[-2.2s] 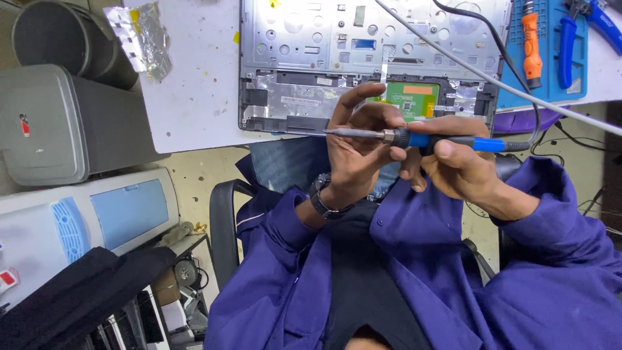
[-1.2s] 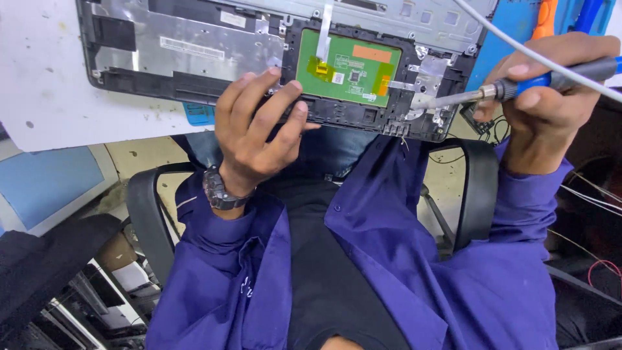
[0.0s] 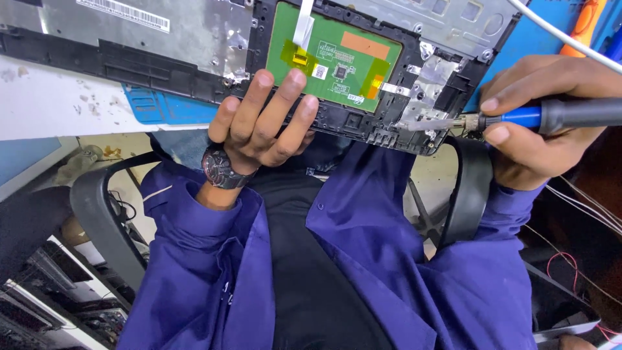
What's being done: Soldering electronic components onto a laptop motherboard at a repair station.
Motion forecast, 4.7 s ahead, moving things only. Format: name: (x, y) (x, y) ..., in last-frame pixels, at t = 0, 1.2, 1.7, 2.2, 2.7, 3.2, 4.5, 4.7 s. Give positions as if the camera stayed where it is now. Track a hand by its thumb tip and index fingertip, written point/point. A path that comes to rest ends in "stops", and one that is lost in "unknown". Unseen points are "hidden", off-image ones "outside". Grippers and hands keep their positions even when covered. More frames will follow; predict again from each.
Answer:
blue and black soldering iron: (525, 118) (518, 128) stops

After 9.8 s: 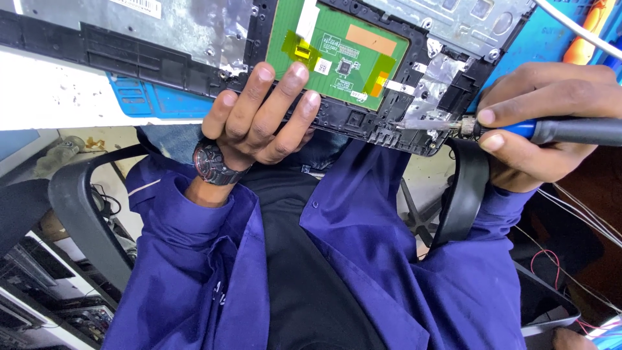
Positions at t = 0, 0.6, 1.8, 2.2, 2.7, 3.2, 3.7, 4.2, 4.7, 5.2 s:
blue and black soldering iron: (521, 129) (584, 125) outside outside outside outside (621, 131) (561, 136) (547, 142) (549, 145)
laptop palmrest with green touchpad board: (284, 51) outside (254, 30) stops
black L-shaped plastic piece: hidden hidden outside outside outside outside (389, 265) (368, 247) (338, 150) (354, 100)
left hand: (305, 115)/(313, 98) (315, 149)/(318, 112) outside/(449, 332) outside outside outside (323, 257)/(370, 260) (372, 262)/(374, 179) (390, 166)/(403, 140) (390, 148)/(408, 130)
right hand: (479, 134)/(487, 117) (532, 132)/(532, 106) outside outside outside outside (582, 144)/(591, 104) (518, 136)/(537, 113) (493, 149)/(508, 125) (491, 150)/(501, 129)

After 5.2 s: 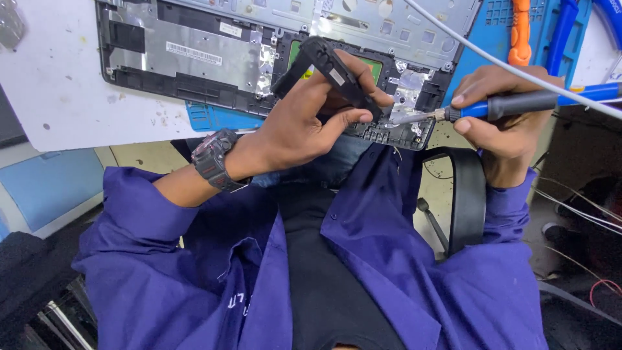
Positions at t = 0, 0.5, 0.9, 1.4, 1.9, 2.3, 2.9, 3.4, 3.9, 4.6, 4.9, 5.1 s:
black L-shaped plastic piece: (335, 74) (338, 82) (342, 87) (345, 87) (346, 86) (345, 87) (347, 92) stops
right hand: (453, 118)/(460, 104) (451, 124)/(456, 110) (448, 129)/(454, 114) (447, 128)/(452, 114) (447, 128)/(451, 115) (445, 129)/(451, 115) (452, 131)/(456, 117) stops

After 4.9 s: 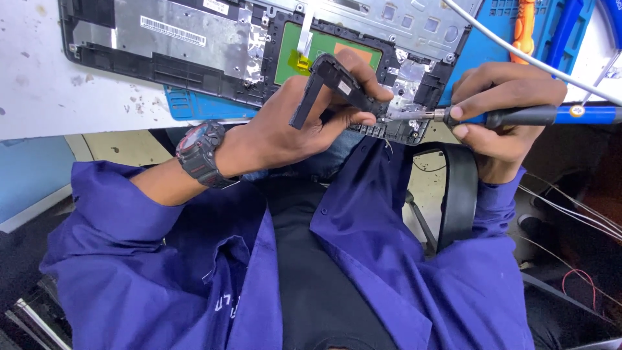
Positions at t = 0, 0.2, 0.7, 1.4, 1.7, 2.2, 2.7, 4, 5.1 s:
black L-shaped plastic piece: (343, 84) (345, 87) (346, 93) (343, 92) (342, 90) (345, 91) (344, 90) (326, 79) (325, 78)
left hand: (372, 115)/(382, 93) (373, 114)/(378, 92) (373, 117)/(378, 96) (373, 117)/(381, 95) (374, 117)/(381, 94) (376, 119)/(379, 93) (377, 119)/(377, 94) (371, 110)/(364, 86) (371, 109)/(364, 80)
right hand: (451, 125)/(455, 111) (450, 125)/(455, 112) (448, 125)/(452, 114) (451, 127)/(456, 114) (451, 127)/(459, 113) (449, 126)/(455, 113) (449, 128)/(457, 114) (451, 127)/(458, 115) (458, 108)/(462, 100)

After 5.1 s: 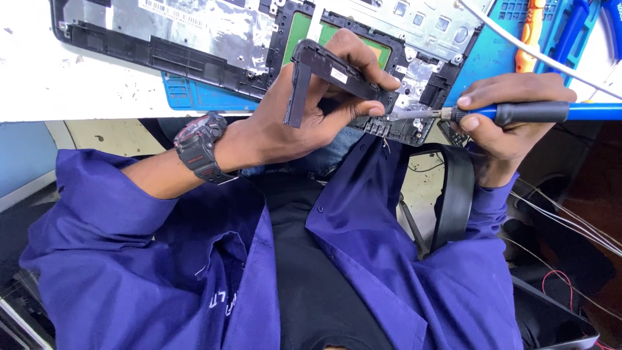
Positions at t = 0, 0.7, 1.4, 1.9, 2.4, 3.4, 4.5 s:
right hand: (463, 110)/(466, 102) (463, 107)/(466, 101) (455, 123)/(460, 109) (457, 125)/(459, 111) (454, 128)/(458, 114) (472, 123)/(475, 109) (457, 123)/(467, 109)

